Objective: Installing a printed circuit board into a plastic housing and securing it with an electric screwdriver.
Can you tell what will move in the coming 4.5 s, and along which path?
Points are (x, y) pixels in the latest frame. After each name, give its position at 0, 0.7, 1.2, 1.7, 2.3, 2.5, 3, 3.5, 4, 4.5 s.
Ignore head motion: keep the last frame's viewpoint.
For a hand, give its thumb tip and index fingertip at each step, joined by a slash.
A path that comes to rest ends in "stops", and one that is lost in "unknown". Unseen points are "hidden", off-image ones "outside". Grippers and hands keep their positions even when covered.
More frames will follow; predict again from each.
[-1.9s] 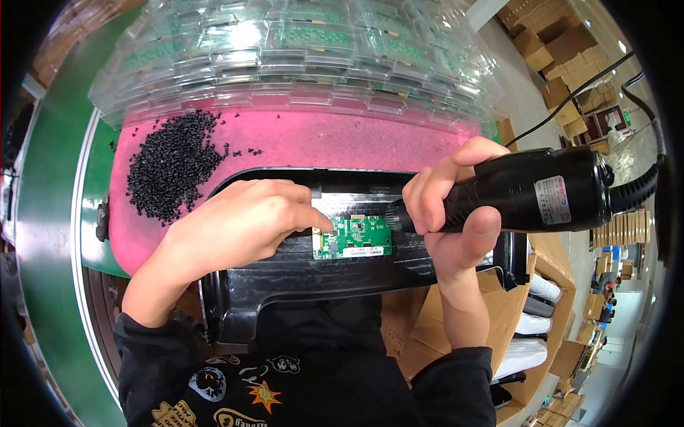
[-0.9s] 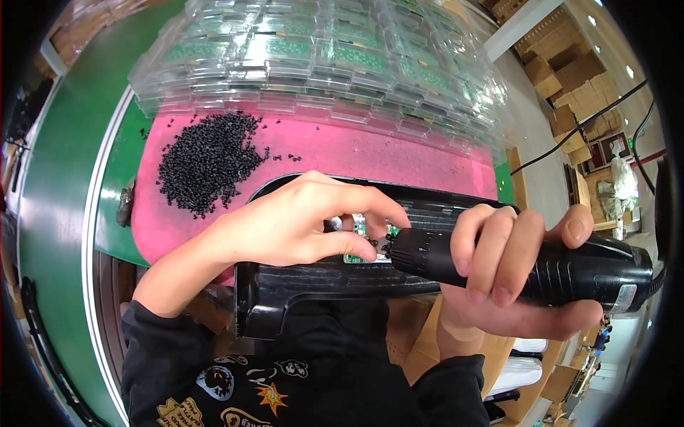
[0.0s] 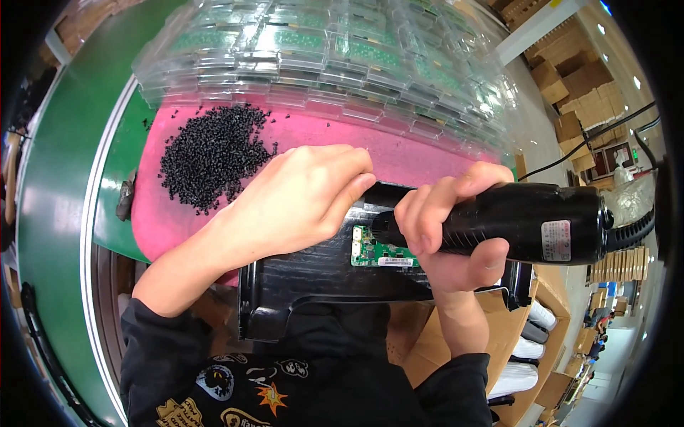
black electric screwdriver: (494, 222) (491, 221) (490, 197) (524, 263) (496, 261) (486, 266) (479, 267) (523, 281) (531, 262) (527, 274)
black plastic housing: (379, 273) (372, 272) (383, 274) (382, 276) (379, 280) (372, 276) (359, 271) (375, 278) (393, 275) (391, 275)
green circuit board: (379, 250) (377, 249) (381, 249) (379, 251) (377, 243) (372, 238) (376, 243) (384, 250) stops
left hand: (361, 183)/(355, 178) (363, 198)/(356, 189) (355, 207)/(357, 195) (374, 252)/(364, 232) (365, 228)/(376, 218) (359, 225)/(377, 212) (355, 246)/(367, 224) (372, 268)/(401, 234) (339, 260)/(374, 222) (335, 261)/(372, 224)
right hand: (483, 262)/(466, 172) (523, 246)/(463, 174) (452, 217)/(431, 151) (594, 326)/(579, 227) (526, 305)/(480, 229) (484, 313)/(449, 233) (462, 329)/(452, 243) (569, 339)/(550, 260) (544, 276)/(519, 229) (536, 296)/(516, 237)

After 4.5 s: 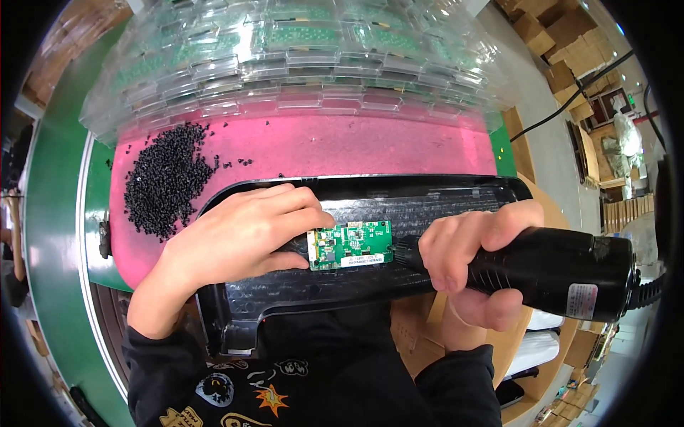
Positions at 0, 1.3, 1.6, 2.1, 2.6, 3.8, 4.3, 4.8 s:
black electric screwdriver: (518, 267) (488, 139) stops
black plastic housing: (358, 274) (399, 215) hidden (31, 221) (21, 243) hidden hidden hidden
green circuit board: (351, 244) (293, 219) (70, 155) hidden hidden hidden hidden hidden
black plastic housing: hidden hidden hidden hidden (527, 320) (375, 257) (351, 240) (347, 245)
white foam wrapping sheet: hidden (541, 317) (541, 317) (541, 317) (530, 313) (577, 331) stops
left hand: (297, 266)/(327, 222) (178, 200)/(187, 181) (49, 251)/(27, 230) (42, 260)/(43, 247) (26, 203)/(18, 190) (310, 205)/(299, 185) (304, 178)/(284, 172) (310, 175)/(293, 167)
right hand: (516, 319)/(494, 226) (606, 197)/(624, 187) (571, 273)/(586, 278) (540, 306)/(531, 306) (537, 316)/(536, 317) (428, 268)/(442, 257) (197, 6)/outside (195, 1)/outside

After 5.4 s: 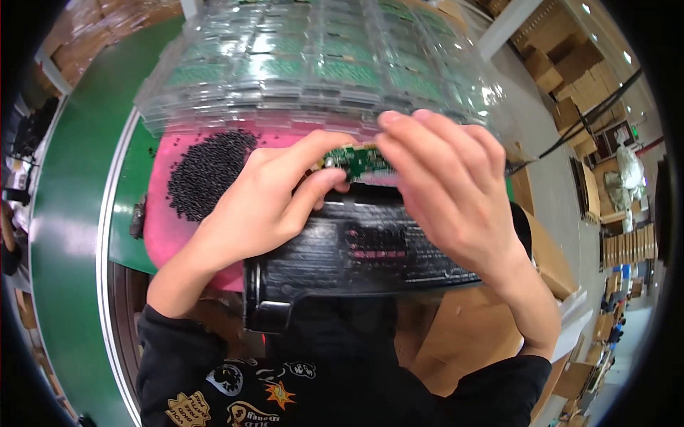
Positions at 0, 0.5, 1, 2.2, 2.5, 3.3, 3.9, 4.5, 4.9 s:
black electric screwdriver: (510, 168) (510, 168) (510, 168) (463, 167) (473, 137) (516, 253) (510, 276) (512, 216) (511, 209)
black plastic housing: (379, 243) (379, 243) (379, 243) (379, 243) (379, 243) (379, 243) (379, 243) (379, 243) (390, 268)
green circuit board: (358, 160) (396, 229) (384, 249) (373, 247) (373, 247) (373, 247) (373, 247) (383, 244) (380, 246)
left hand: (332, 174)/(347, 142) (361, 237)/(381, 190) (343, 272)/(361, 230) (269, 180)/(273, 164) (266, 174)/(269, 165) (351, 229)/(357, 214) (361, 244)/(362, 226) (350, 237)/(363, 215) (334, 240)/(360, 233)
right hand: (413, 180)/(391, 138) (426, 247)/(443, 211) (403, 272)/(413, 234) (502, 164)/(500, 156) (506, 126)/(534, 113) (610, 326)/(597, 192) (562, 378)/(583, 249) (576, 252)/(501, 160) (558, 237)/(481, 159)

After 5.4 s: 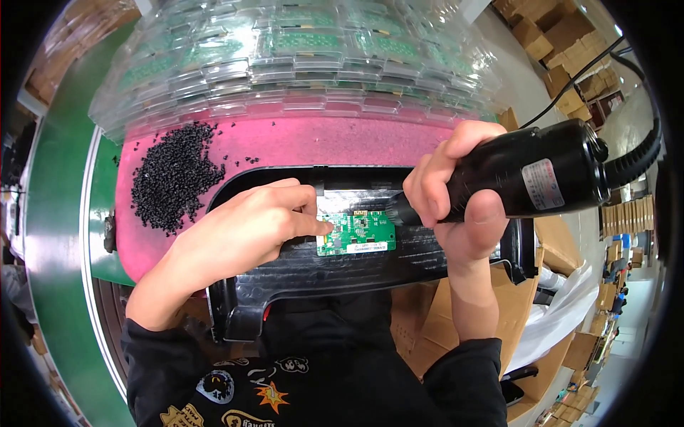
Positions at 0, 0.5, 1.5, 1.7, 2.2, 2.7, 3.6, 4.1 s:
black electric screwdriver: (504, 179) (487, 261) (436, 186) (419, 172) (402, 173) (461, 266) (451, 276) (421, 264)
black plastic housing: (361, 262) (338, 267) (340, 266) (341, 263) (342, 266) (340, 273) stops
green circuit board: (356, 233) (339, 240) (339, 240) (339, 240) (339, 240) (339, 240) (339, 240) (334, 234)
left hand: (288, 235)/(329, 226) (328, 234)/(341, 208) (309, 194)/(309, 184) (309, 196)/(302, 186) (311, 210)/(306, 200) (320, 230)/(324, 214) (322, 252)/(316, 238) (319, 224)/(330, 214)
right hand: (464, 206)/(452, 143) (617, 361)/(603, 215) (478, 202)/(393, 116) (420, 189)/(378, 125) (348, 207)/(350, 132) (559, 373)/(509, 212) (553, 351)/(479, 220) (495, 309)/(420, 199)

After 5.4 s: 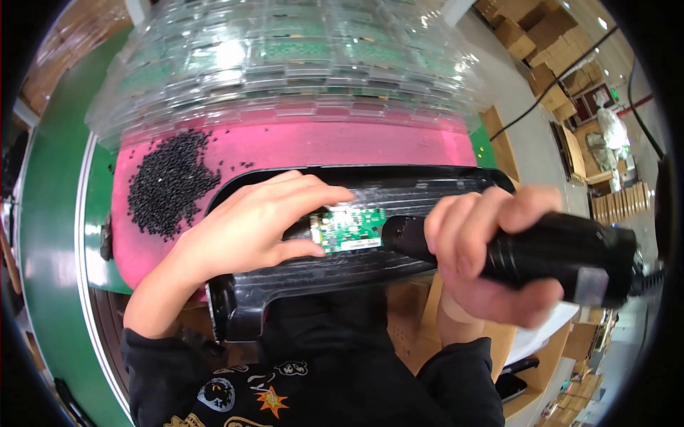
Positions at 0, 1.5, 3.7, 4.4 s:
black electric screwdriver: (513, 251) (455, 136) stops
black plastic housing: (358, 259) (396, 249) hidden hidden
green circuit board: (348, 230) (364, 247) hidden hidden
black plastic housing: hidden hidden (478, 373) (520, 361)
left hand: (320, 257)/(346, 201) (261, 196)/(270, 179) (83, 143)/(98, 139) (259, 210)/(279, 198)
right hand: (562, 323)/(518, 209) (528, 273)/(550, 243) (516, 343)/(522, 349) (555, 334)/(548, 339)

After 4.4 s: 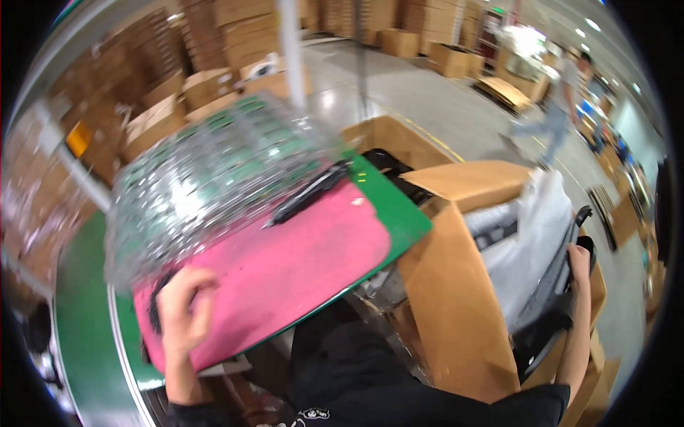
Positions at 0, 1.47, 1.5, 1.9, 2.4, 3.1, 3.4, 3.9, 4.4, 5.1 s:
black plastic housing: (556, 294) (321, 293) (322, 293) (331, 299) (325, 297) (314, 294) stops
green circuit board: hidden hidden hidden (172, 156) (161, 149) (212, 245) (241, 263) (271, 272) (281, 288) (266, 289)
left hand: (202, 289)/(205, 278) (244, 285)/(238, 280) (247, 286)/(240, 282) (255, 290)/(257, 271) (251, 285)/(240, 273) (215, 266)/(208, 236) (238, 281)/(240, 252) (260, 300)/(251, 263) (269, 317)/(260, 290) (239, 285)/(229, 269)
right hand: (567, 246)/(565, 255) (276, 249)/(272, 237) (254, 225)/(248, 214) (173, 170)/(167, 159) (178, 160)/(165, 142) (261, 241)/(221, 227) (286, 252)/(259, 224) (319, 275)/(301, 243) (327, 290)/(304, 263) (334, 244)/(323, 220)

